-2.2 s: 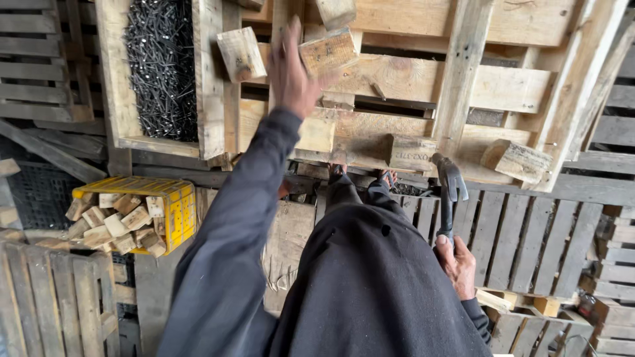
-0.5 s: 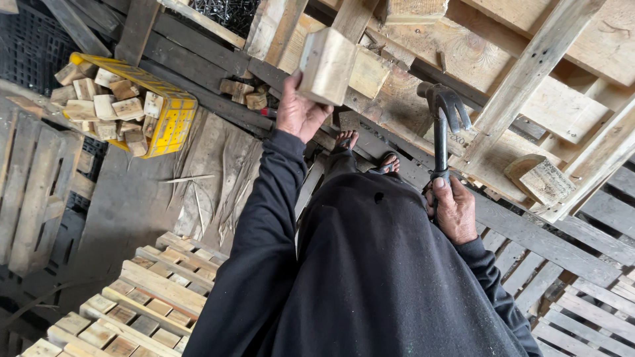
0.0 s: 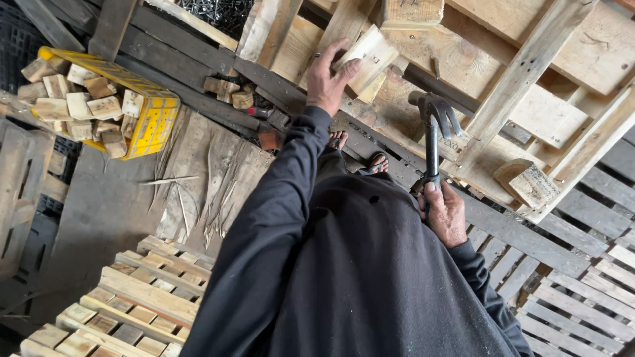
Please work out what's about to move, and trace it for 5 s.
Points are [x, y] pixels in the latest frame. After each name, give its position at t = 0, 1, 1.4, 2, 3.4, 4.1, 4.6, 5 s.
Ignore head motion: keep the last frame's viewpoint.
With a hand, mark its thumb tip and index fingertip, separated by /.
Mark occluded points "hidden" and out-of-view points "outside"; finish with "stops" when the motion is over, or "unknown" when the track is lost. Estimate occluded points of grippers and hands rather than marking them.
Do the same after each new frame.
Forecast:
claw hammer with black grip: [433, 144] [594, 162] [486, 71] [406, 114] [512, 106] [593, 171] [587, 140] [440, 112]
pale wooden block with nail marks: [365, 60] [374, 66] [373, 65] [364, 79] [355, 92] [360, 87] [362, 82] [360, 81]
left hand: [361, 62]/[349, 41] [381, 99]/[341, 60] [380, 96]/[339, 56] [317, 67]/[367, 93] [358, 126]/[324, 88] [364, 123]/[332, 92] [366, 120]/[328, 86] [364, 118]/[322, 79]
right hand: [430, 183]/[422, 192] [592, 197]/[556, 128] [466, 132]/[459, 141] [410, 157]/[410, 166] [463, 181]/[449, 198] [608, 198]/[554, 133] [562, 158]/[518, 118] [416, 151]/[417, 152]

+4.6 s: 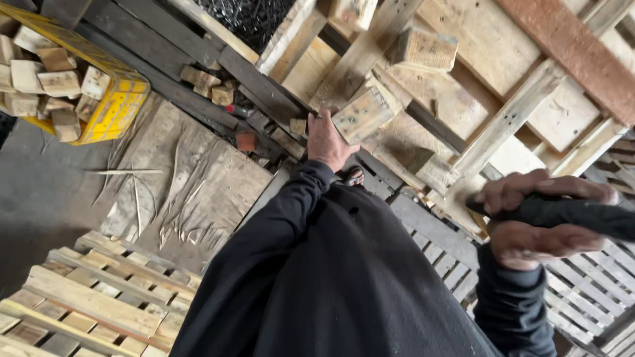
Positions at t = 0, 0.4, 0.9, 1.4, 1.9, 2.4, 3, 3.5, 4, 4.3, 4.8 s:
claw hammer with black grip: [575, 214] [435, 152] [464, 157] [401, 152] [411, 154] [562, 291] [540, 233] [573, 289] [568, 251] [435, 151] [430, 183]
pale wooden block with nail marks: [366, 112] [364, 110] [382, 86] [345, 114] [367, 83] [400, 103] [404, 103] [405, 102] [405, 103] [400, 106] [425, 74]
left hand: [363, 146]/[333, 109] [361, 144]/[327, 102] [379, 114]/[351, 86] [344, 131]/[323, 115] [362, 113]/[345, 91] [386, 132]/[375, 89] [387, 129]/[379, 86] [389, 132]/[380, 88] [386, 131]/[378, 89] [388, 135]/[378, 90] [420, 100]/[397, 64]
right hand: [556, 226]/[522, 185] [411, 184]/[410, 184] [435, 209]/[425, 201] [398, 186]/[398, 197] [403, 192]/[393, 201] [554, 316]/[539, 249] [473, 213]/[462, 192] [537, 262]/[516, 222] [515, 252]/[501, 225] [419, 193]/[409, 203] [414, 218]/[403, 222]

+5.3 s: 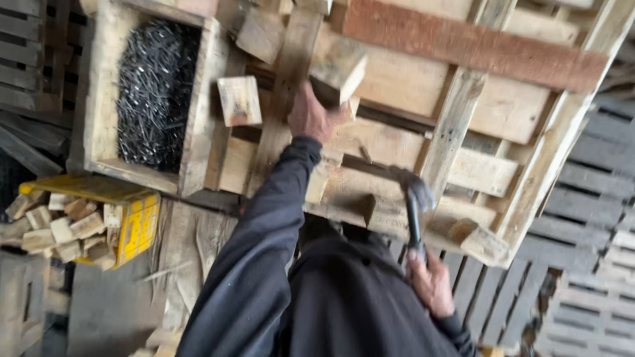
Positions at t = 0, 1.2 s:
claw hammer with black grip: [414, 213] [411, 153]
pale wooden block with nail marks: [338, 72] outside
left hand: [347, 104]/[311, 79] outside
right hand: [411, 254]/[412, 252] [417, 189]/[435, 190]

